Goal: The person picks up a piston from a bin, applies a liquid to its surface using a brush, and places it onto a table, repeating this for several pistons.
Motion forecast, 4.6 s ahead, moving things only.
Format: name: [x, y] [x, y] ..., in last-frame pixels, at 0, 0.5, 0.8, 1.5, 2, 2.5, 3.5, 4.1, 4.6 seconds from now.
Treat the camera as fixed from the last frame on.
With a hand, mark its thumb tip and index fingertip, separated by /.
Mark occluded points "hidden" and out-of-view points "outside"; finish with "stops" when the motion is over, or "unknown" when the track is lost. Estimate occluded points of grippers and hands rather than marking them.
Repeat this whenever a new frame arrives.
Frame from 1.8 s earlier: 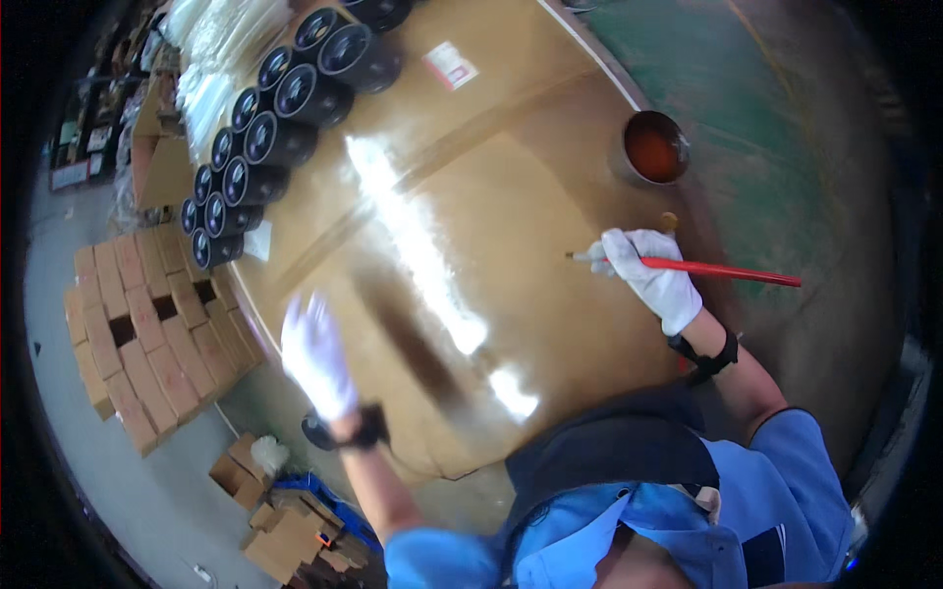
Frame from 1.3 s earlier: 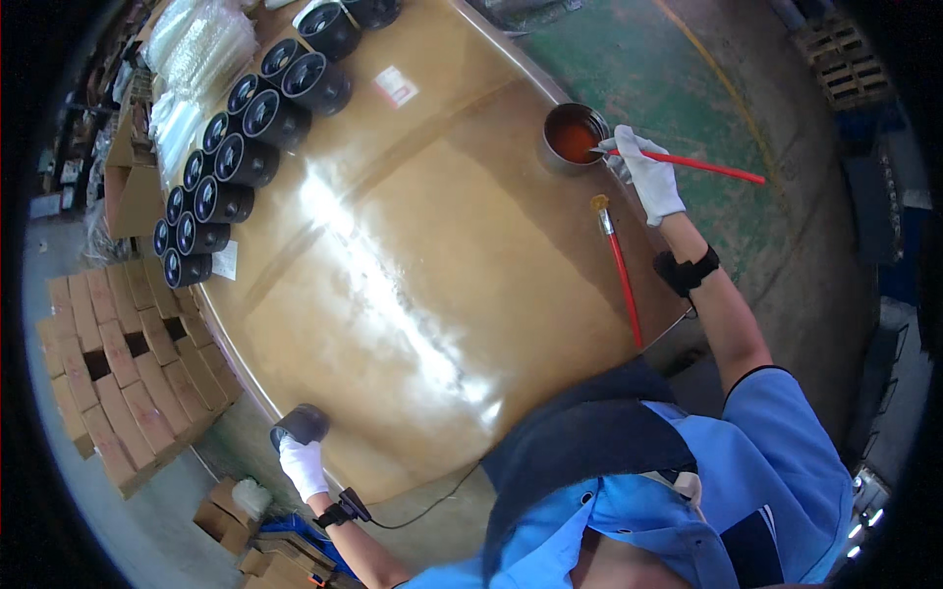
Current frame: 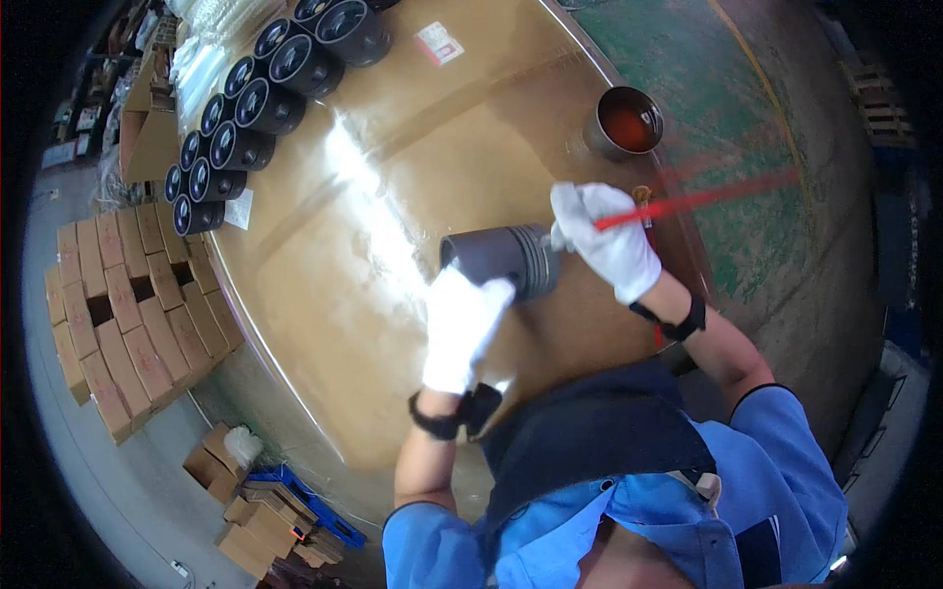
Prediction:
red-handled brush: [670, 206] [665, 233] [666, 218] [621, 316] [640, 308] stops
dark gray piston: [501, 262] [433, 75] [405, 9] [351, 38] stops
left hand: [503, 282]/[499, 259] [440, 77]/[437, 69] outside [449, 346]/[445, 335] [506, 419]/[502, 412] [597, 471]/[600, 474] [723, 428]/[727, 419] [729, 427]/[729, 422] [722, 413]/[712, 417]
right hand: [549, 206]/[557, 226] [569, 230]/[560, 208] [578, 221]/[570, 198] [602, 271]/[583, 258] [542, 393]/[529, 387] [609, 427]/[606, 423] [652, 494]/[648, 488] [629, 483]/[626, 479] [613, 479]/[612, 479]

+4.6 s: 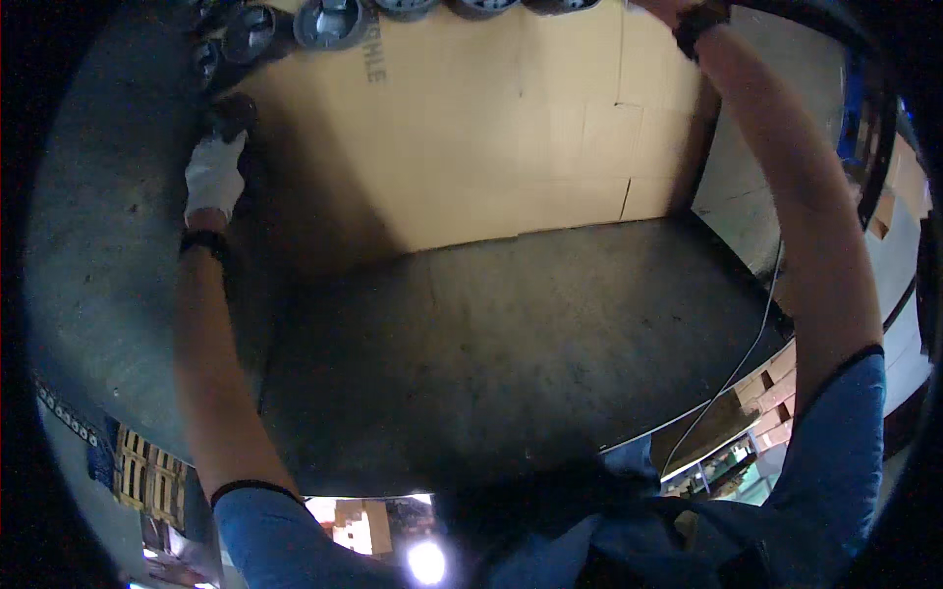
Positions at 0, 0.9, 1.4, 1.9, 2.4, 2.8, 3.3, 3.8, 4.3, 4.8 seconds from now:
dark gray piston: [230, 165] [250, 209] [514, 535] [620, 527] [710, 493] [714, 468] [695, 473] stops
dark gray piston: [228, 118] [241, 164] [436, 563] [674, 562] [757, 496] [732, 464] [702, 473] stops
dark gray piston: hidden hidden [762, 334] [755, 473] [674, 499] [657, 489] stops
dark gray piston: [561, 4] [555, 27] [703, 393] [722, 497] [676, 491] [660, 481] [664, 488] stops
left hand: [221, 166]/[236, 130] [245, 204]/[263, 174] [487, 540]/[480, 543] [630, 551]/[647, 547] [731, 498]/[743, 482] [720, 469]/[719, 467] [704, 471]/[701, 476] [759, 414]/[772, 373] [82, 336]/[70, 270] [313, 35]/[315, 3]
right hand: outside outside [704, 326]/[696, 309] [715, 470]/[732, 451] [668, 488]/[676, 479] [655, 481]/[662, 475] [695, 485]/[700, 479] [732, 464]/[736, 453] [758, 370]/[752, 342] outside

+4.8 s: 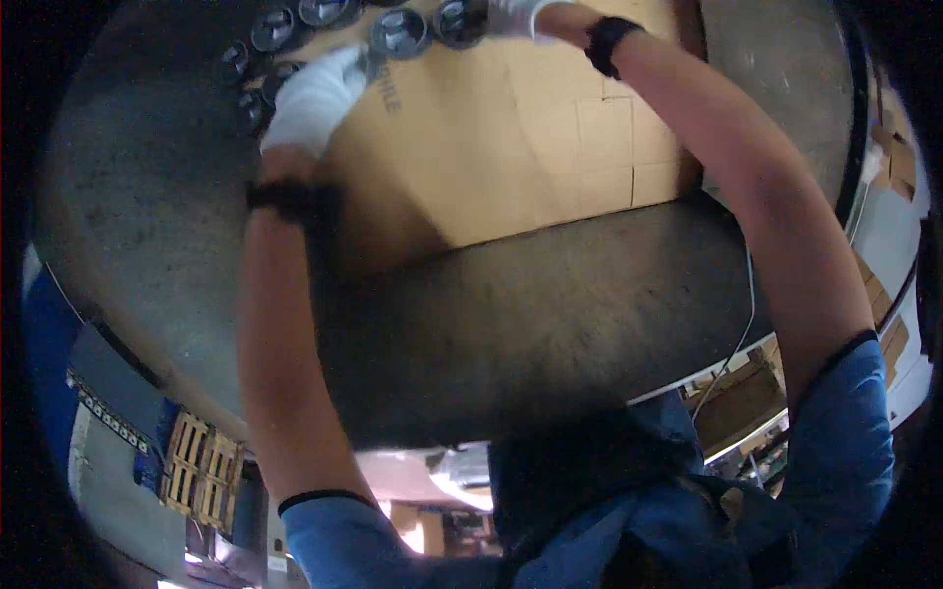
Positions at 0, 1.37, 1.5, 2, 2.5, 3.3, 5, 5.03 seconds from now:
red-handled brush: [630, 489] [630, 489] [630, 489] [630, 489] [630, 489] [630, 489] [587, 531] [586, 529]
dark gray piston: hidden [579, 92] [660, 146] [792, 413] [712, 496] [672, 494] stops
dark gray piston: [461, 21] [572, 147] [642, 212] [748, 467] [705, 506] [683, 487] [681, 479] [681, 479]
dark gray piston: [399, 34] [433, 105] [492, 179] [643, 498] [710, 507] [769, 459] [764, 445] [764, 445]
dark gray piston: hidden [410, 51] [457, 114] [668, 503] [736, 482] [791, 430] [777, 430] [777, 430]
left hand: [352, 81]/[347, 56] [402, 91]/[412, 64] [433, 172]/[443, 136] [580, 463]/[595, 442] [715, 470]/[701, 459] [783, 439]/[781, 438] [660, 490]/[673, 479] [661, 489]/[673, 478]
right hand: [469, 34]/[469, 22] [555, 142]/[546, 122] [621, 208]/[611, 178] [716, 404]/[742, 385] [686, 479]/[700, 466] [671, 475]/[677, 473] [601, 528]/[602, 517] [602, 525]/[603, 516]

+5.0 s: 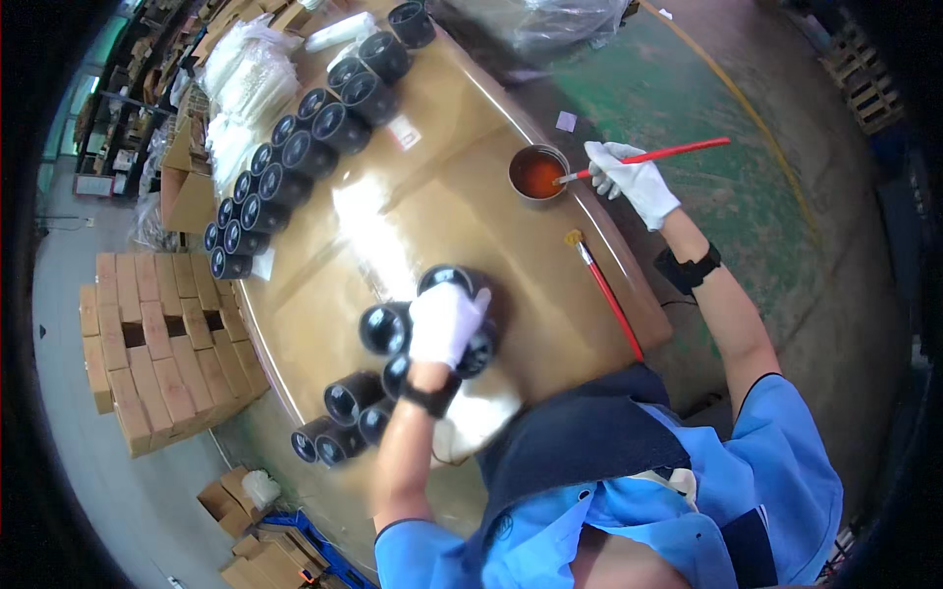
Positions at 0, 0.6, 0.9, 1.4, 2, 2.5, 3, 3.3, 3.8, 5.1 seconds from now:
red-handled brush: [642, 158] [634, 167] [597, 175] [584, 122] [638, 191] [662, 147] [636, 160] [629, 168] [627, 193] [640, 213]
dark gray piston: [451, 292] [458, 222] [467, 227] [481, 238] [427, 116] [427, 75] [418, 73] stops
dark gray piston: [471, 349] [471, 349] [471, 349] [471, 349] [471, 349] [471, 349] [471, 349] [466, 346] [476, 269] [443, 122]
left hand: [489, 292]/[460, 305] [440, 232]/[446, 215] [445, 239]/[455, 221] [474, 244]/[474, 237] [436, 113]/[430, 112] [426, 64]/[422, 56] [431, 276]/[430, 284] [494, 360]/[476, 362] [456, 289]/[462, 273] [458, 120]/[451, 111]
right hand: [593, 144]/[592, 172] [567, 137]/[554, 164] [529, 153]/[523, 186] [517, 141]/[525, 171] [568, 164]/[574, 188] [625, 119]/[618, 138] [578, 146]/[577, 170] [568, 157]/[571, 183] [561, 168]/[551, 202] [555, 195]/[562, 217]

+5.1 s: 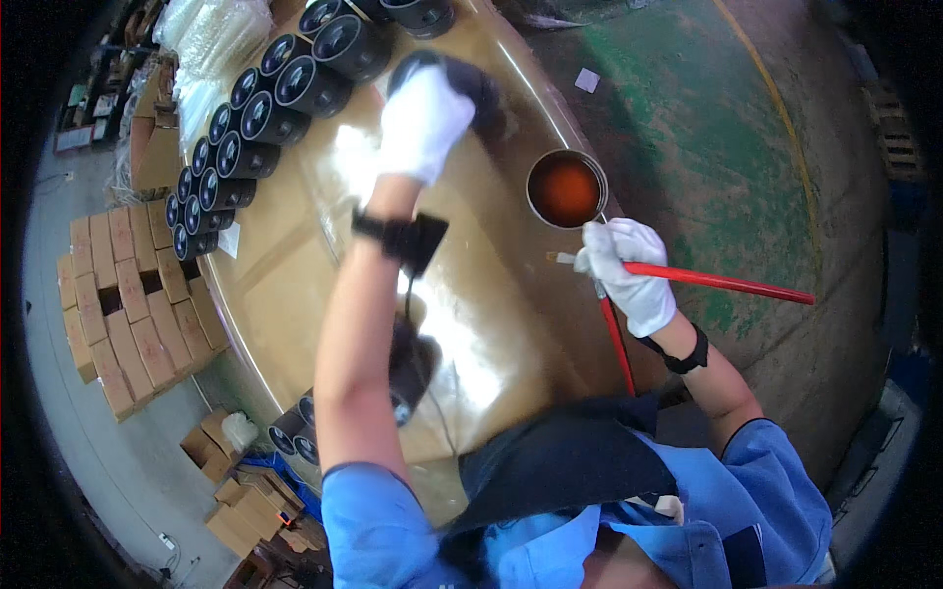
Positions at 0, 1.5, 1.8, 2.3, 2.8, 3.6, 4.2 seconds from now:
red-handled brush: [682, 275] [700, 254] [642, 349] [635, 225] [621, 376] [685, 253] [686, 240]
dark gray piston: [408, 375] [447, 374] [468, 319] [473, 328] [467, 256] [496, 69] [496, 69]
dark gray piston: [445, 91] [461, 32] stops
left hand: [467, 92]/[458, 75] [438, 389]/[431, 373] [446, 335]/[461, 305] [436, 340]/[444, 317] [450, 255]/[456, 243] [446, 267]/[440, 250] [384, 342]/[376, 330]
right hand: [586, 236]/[588, 262] [641, 194]/[610, 209] [563, 294]/[541, 312] [550, 214]/[540, 260] [524, 322]/[539, 335] [624, 200]/[601, 222] [627, 187]/[600, 203]

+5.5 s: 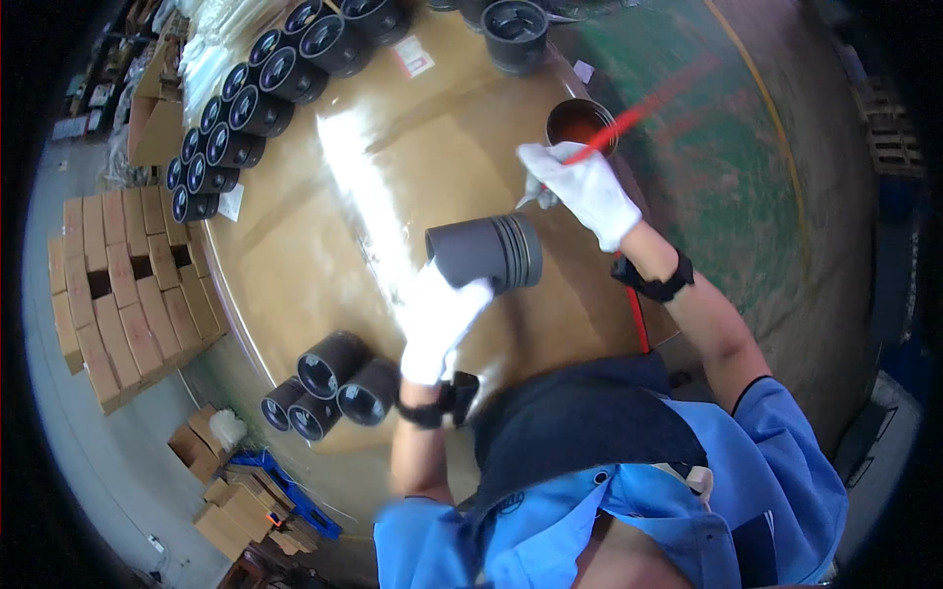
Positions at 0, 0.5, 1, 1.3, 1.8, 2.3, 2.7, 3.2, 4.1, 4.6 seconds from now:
red-handled brush: [611, 133] [614, 333] [652, 256] [638, 257] [684, 179] [684, 177] [627, 227] [622, 139] [656, 236] [676, 197]
dark gray piston: [368, 392] [368, 392] [368, 392] [368, 392] [368, 392] [416, 340] [457, 242] [480, 263] [408, 13] [418, 17]
dark gray piston: [485, 253] [472, 243] [517, 85] [528, 79] stops
left hand: [476, 281]/[475, 262] [468, 258]/[459, 232] [524, 105]/[527, 101] [530, 114]/[535, 95] [365, 391]/[360, 401] [421, 349]/[411, 327] [446, 255]/[459, 230] [471, 283]/[459, 238] [428, 16]/[429, 10] [345, 344]/[340, 344]
right hand: [528, 145]/[533, 194] [522, 278]/[520, 275] [558, 247]/[547, 225] [544, 255]/[539, 240] [622, 138]/[604, 156] [629, 129]/[606, 150] [557, 176]/[535, 218] [532, 151]/[540, 201] [562, 214]/[566, 212] [601, 156]/[589, 176]

